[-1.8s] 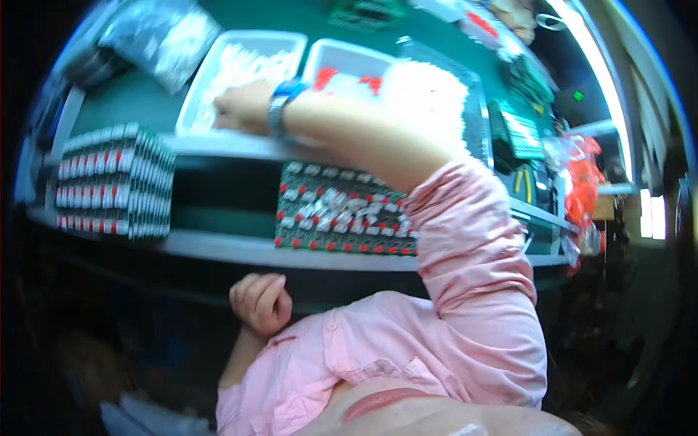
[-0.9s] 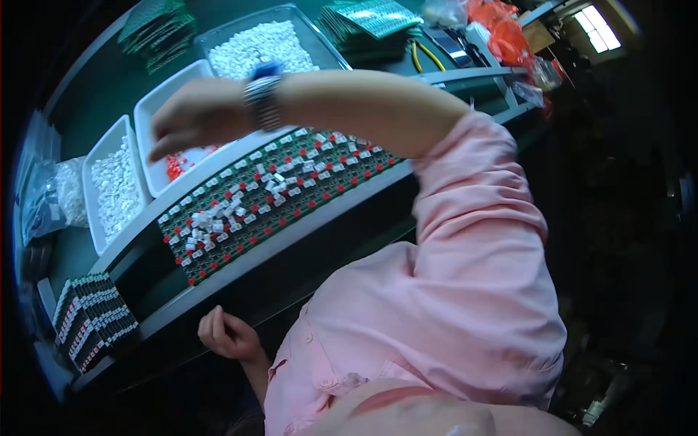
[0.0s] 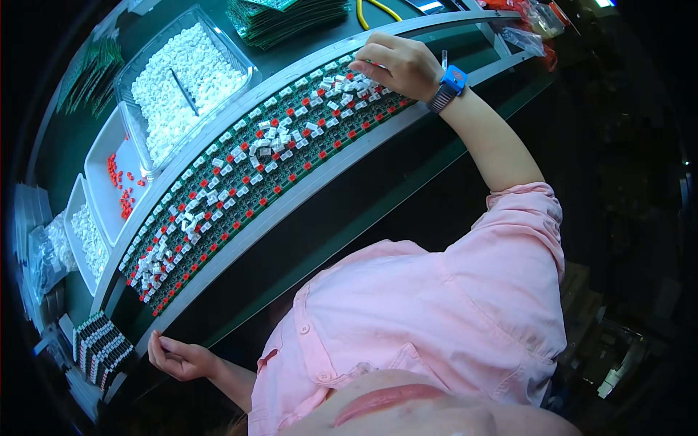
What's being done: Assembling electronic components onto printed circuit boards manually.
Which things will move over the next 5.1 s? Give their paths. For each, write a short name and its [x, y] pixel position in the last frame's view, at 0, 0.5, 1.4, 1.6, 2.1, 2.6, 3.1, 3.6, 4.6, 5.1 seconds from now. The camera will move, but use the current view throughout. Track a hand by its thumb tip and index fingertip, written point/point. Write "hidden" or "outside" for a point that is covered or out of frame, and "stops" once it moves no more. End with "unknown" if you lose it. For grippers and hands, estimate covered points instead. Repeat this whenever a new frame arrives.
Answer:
green circuit board panel: [167, 244] [167, 244] [175, 246] [177, 237] [197, 252] stops
green circuit board panel: [265, 155] [265, 155] [260, 159] [256, 164] [215, 219] stops
green circuit board panel: [360, 96] [360, 96] [396, 75] [377, 93] [280, 171] stops
handful of white connectors: [354, 83] [400, 79] stops
small white connector: hidden hidden hidden hidden [166, 261] [206, 266] [220, 270] [213, 280] stops
small white connector: hidden hidden hidden hidden hidden hidden hidden hidden [203, 262] [226, 264]
left hand: [161, 340]/[153, 332] [154, 329]/[140, 322] [164, 310]/[150, 293] [169, 299]/[154, 281] [181, 296]/[173, 285] [178, 263]/[176, 264] [186, 304]/[182, 295] [194, 311]/[188, 300] [188, 276]/[184, 268] [188, 269]/[184, 260]
right hand: [353, 66]/[358, 61] [238, 162]/[222, 162] [258, 153]/[231, 155] [204, 200]/[183, 202] [176, 246]/[167, 247] [225, 259]/[204, 258] [241, 261]/[217, 265] [206, 258]/[197, 257] [223, 264]/[208, 261] [246, 255]/[220, 259]

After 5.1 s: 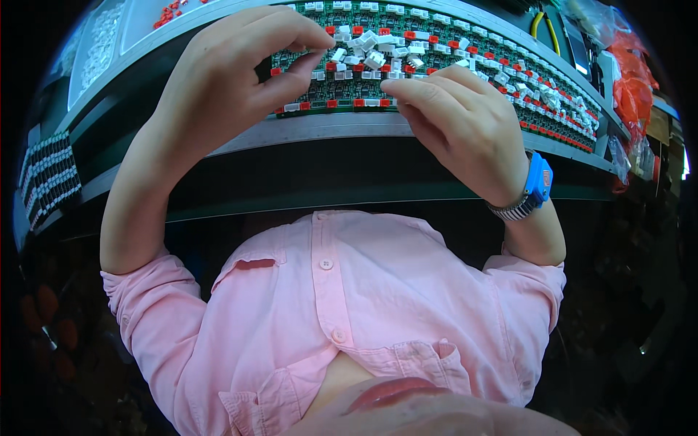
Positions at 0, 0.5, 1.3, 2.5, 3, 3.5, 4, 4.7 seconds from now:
left hand: [312, 64]/[326, 50] [286, 71]/[313, 54] [284, 66]/[291, 61] [314, 55]/[317, 50] [302, 62]/[310, 53] [287, 39]/[295, 21] [308, 19]/[325, 6] [299, 25]/[320, 10]
right hand: [408, 107]/[388, 87] [410, 106]/[398, 92] [410, 62]/[404, 52] [429, 105]/[420, 97] [388, 66]/[389, 63] [340, 29]/[348, 26] [404, 25]/[402, 17] [387, 28]/[377, 20]

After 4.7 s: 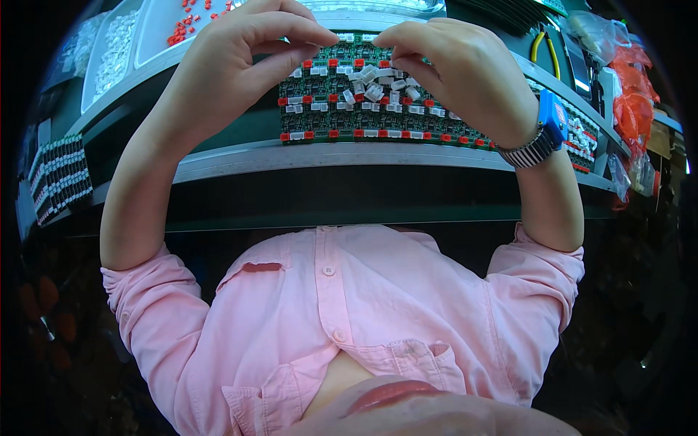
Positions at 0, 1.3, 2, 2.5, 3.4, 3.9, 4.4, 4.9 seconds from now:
left hand: [313, 55]/[333, 41] [335, 74]/[347, 62] [295, 86]/[306, 75] [337, 64]/[352, 48] [334, 56]/[338, 53] [343, 58]/[345, 56] [368, 49]/[371, 46] [402, 58]/[392, 52]
right hand: [394, 60]/[385, 51] [370, 73]/[361, 61] [362, 64]/[355, 51] [394, 73]/[389, 64] [451, 76]/[444, 59] [458, 74]/[452, 55] [462, 74]/[455, 57] [436, 69]/[423, 52]

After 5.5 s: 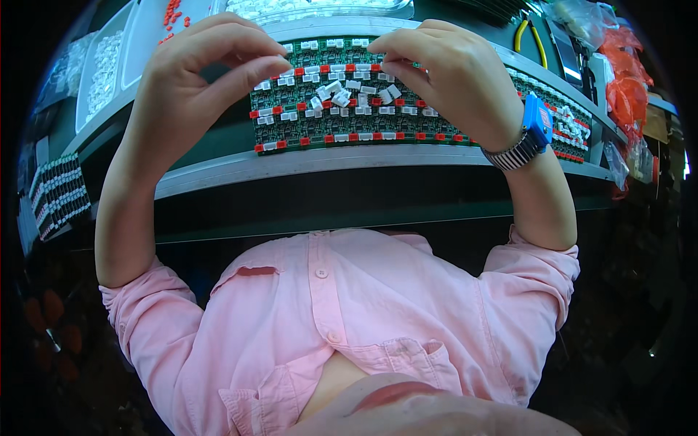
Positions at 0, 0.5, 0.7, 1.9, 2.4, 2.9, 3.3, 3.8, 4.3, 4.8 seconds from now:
left hand: [258, 67]/[277, 50] [263, 72]/[272, 63] [263, 76]/[274, 64] [304, 108]/[304, 101] [302, 106]/[302, 99] [272, 93]/[287, 81] [265, 94]/[283, 82] [286, 99]/[301, 87] [284, 106]/[293, 100] [319, 86]/[322, 79]
right hand: [387, 63]/[380, 51] [405, 93]/[414, 90] [412, 91]/[421, 87] [413, 65]/[402, 54] [409, 62]/[398, 48] [411, 65]/[400, 55] [400, 64]/[390, 56] [336, 82]/[339, 79] [392, 94]/[384, 70] [425, 133]/[415, 114]

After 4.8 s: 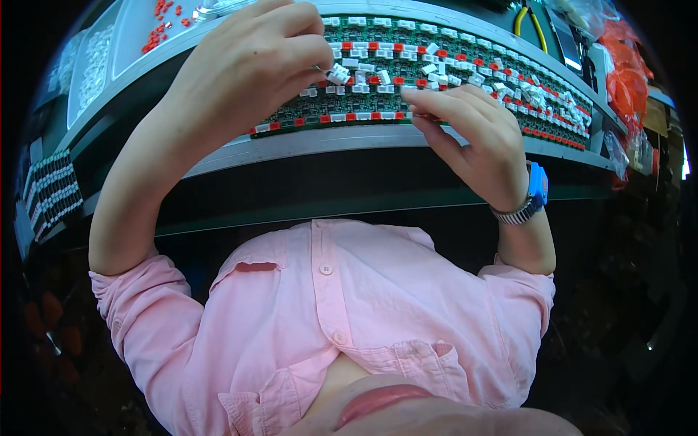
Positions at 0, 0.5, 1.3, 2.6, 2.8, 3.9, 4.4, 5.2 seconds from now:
left hand: [308, 68]/[311, 61] [280, 95]/[289, 79] [310, 84]/[332, 67] [357, 46]/[350, 40] [317, 51]/[317, 50] [269, 116]/[291, 100] [278, 115]/[285, 107] [273, 120]/[282, 115]
right hand: [422, 118]/[410, 97] [382, 103]/[375, 92] [435, 102]/[424, 85] [412, 79]/[411, 70] [396, 62]/[400, 58] [398, 73]/[408, 65] [403, 70]/[406, 54] [408, 78]/[397, 54]

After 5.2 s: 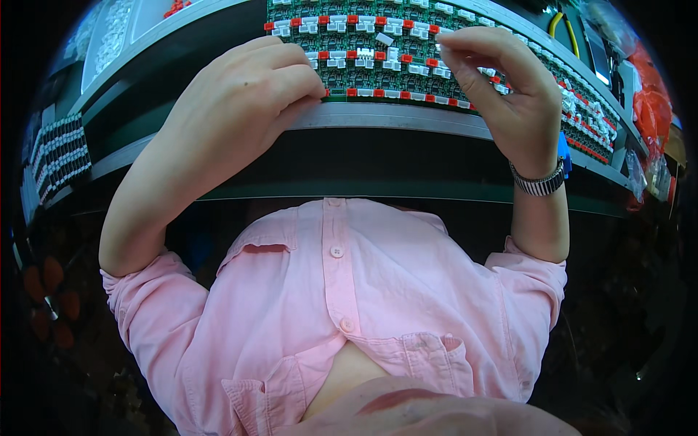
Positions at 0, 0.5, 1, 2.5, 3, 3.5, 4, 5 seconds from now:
left hand: [299, 92]/[309, 88] [413, 45]/[422, 37] [327, 48]/[350, 38] [385, 46]/[387, 42] [343, 52]/[359, 44] [313, 85]/[340, 79] [317, 87]/[340, 78] [421, 50]/[432, 47]
right hand: [444, 65]/[436, 39] [429, 62]/[406, 44] [419, 64]/[420, 56] [455, 63]/[446, 39] [407, 56]/[387, 40] [446, 41]/[443, 33] [456, 63]/[461, 62] [503, 72]/[506, 54]

